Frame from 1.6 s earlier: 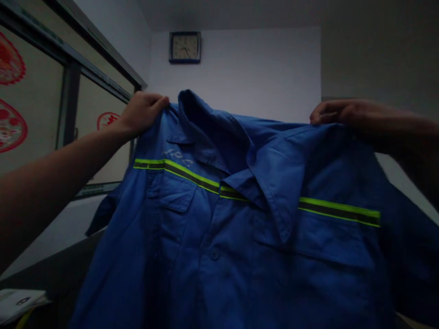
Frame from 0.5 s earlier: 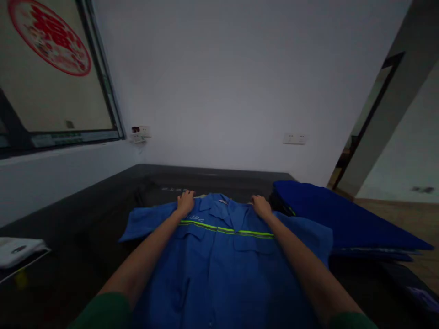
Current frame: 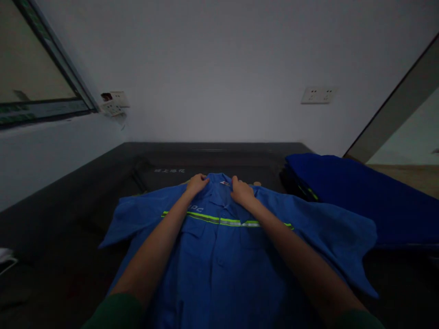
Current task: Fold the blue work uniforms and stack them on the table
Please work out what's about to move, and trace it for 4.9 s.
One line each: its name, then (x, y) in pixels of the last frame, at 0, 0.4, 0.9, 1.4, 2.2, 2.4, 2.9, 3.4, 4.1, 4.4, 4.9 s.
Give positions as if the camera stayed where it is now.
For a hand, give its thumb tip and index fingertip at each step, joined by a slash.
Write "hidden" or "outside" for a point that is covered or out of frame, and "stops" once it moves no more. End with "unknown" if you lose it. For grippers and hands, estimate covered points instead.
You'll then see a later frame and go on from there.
left hand: (208, 179)/(207, 180) (207, 178)/(207, 179) (204, 177)/(205, 180) (204, 179)/(205, 181) (205, 178)/(205, 175) (221, 179)/(221, 179) (239, 198)/(236, 195) (237, 196)/(238, 194) (242, 196)/(241, 196) (241, 199)/(241, 194) (241, 198)/(242, 189)
right hand: (231, 192)/(232, 182) (247, 183)/(245, 176) (249, 184)/(246, 179) (245, 181)/(251, 181) (249, 179)/(244, 174) (249, 186)/(241, 181) (243, 186)/(243, 188) (245, 180)/(248, 180) (252, 179)/(247, 177) (245, 184)/(247, 177) (243, 175)/(244, 172)

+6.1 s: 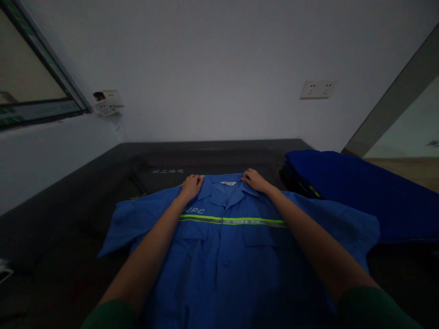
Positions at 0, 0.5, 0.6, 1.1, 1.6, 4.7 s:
blue work shirt with reflective stripe: (225, 258) (223, 256) (221, 256) (219, 261) (225, 238) (227, 261)
left hand: (202, 180)/(201, 182) (199, 172)/(195, 176) (196, 173)/(193, 177) (171, 189)/(168, 191) (173, 168)/(170, 169) outside
right hand: (242, 179)/(243, 180) (237, 178)/(238, 175) (239, 176)/(239, 173) (263, 188)/(266, 189) (264, 161)/(269, 159) unknown

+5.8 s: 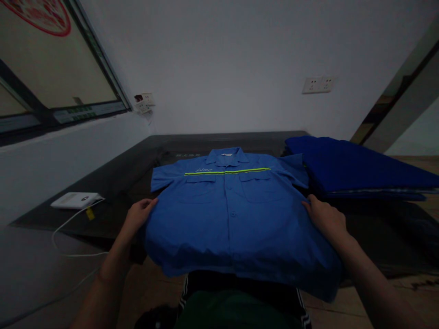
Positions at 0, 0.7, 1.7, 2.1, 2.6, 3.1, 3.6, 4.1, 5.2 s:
blue work shirt with reflective stripe: (231, 206) (232, 209) (230, 201) (229, 199) stops
left hand: (156, 200)/(156, 205) (195, 183)/(194, 175) (214, 162)/(213, 156) unknown
right hand: (303, 201)/(308, 205) (265, 183)/(265, 174) (236, 158)/(238, 153) (236, 156)/(238, 152) (238, 150)/(234, 150) (239, 150)/(237, 151) (239, 150)/(238, 152) (238, 151)/(237, 148) (239, 148)/(241, 147)

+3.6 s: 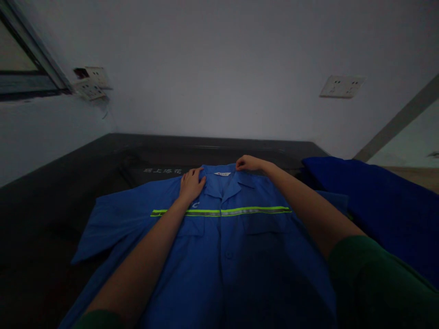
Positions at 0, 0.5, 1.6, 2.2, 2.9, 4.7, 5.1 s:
blue work shirt with reflective stripe: (226, 256) (225, 249) (226, 251) (225, 252) (227, 252) outside outside
right hand: (239, 170)/(236, 172) (237, 170)/(235, 165) (238, 166)/(241, 164) (240, 175)/(240, 166) (264, 175)/(262, 167) (219, 184)/(218, 162) (233, 210)/(222, 193)

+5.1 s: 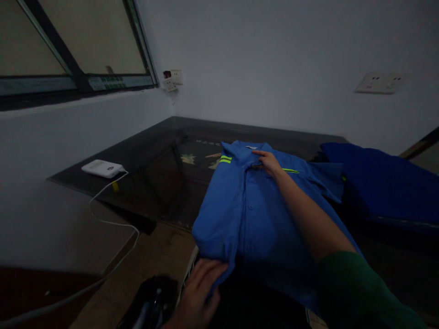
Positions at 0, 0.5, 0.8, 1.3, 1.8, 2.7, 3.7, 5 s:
blue work shirt with reflective stripe: (261, 215) (259, 209) (259, 209) (260, 208) (258, 200) stops
left hand: (211, 285)/(231, 263) (205, 256)/(200, 244) (213, 262)/(207, 257) (192, 228)/(188, 226) (226, 143)/(229, 140) (232, 149)/(233, 146) (237, 166)/(242, 167) (243, 172)/(244, 172)
right hand: (257, 162)/(251, 153) (256, 165)/(255, 159) (256, 168)/(255, 158) (255, 161)/(256, 156) (257, 165)/(252, 159) (261, 171)/(257, 165) (247, 171)/(245, 172) (249, 182)/(244, 177)

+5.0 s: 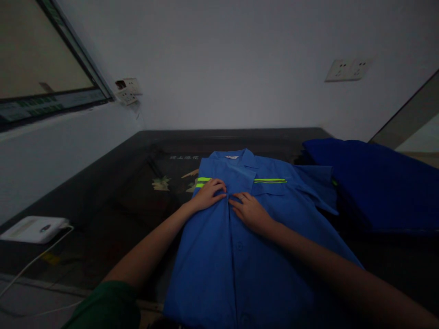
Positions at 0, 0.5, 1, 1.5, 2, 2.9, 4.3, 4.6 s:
left hand: (226, 196)/(227, 194) (225, 195)/(229, 183) (223, 176)/(222, 167) (223, 169)/(218, 161) (209, 158)/(208, 159) (215, 174)/(215, 166) (227, 183)/(228, 177) (238, 189)/(240, 177)
right hand: (234, 208)/(227, 201) (230, 213)/(223, 204) (231, 215)/(223, 206) (231, 215)/(223, 206) (231, 215)/(224, 205) (231, 214)/(222, 205) (299, 269)/(283, 255) outside

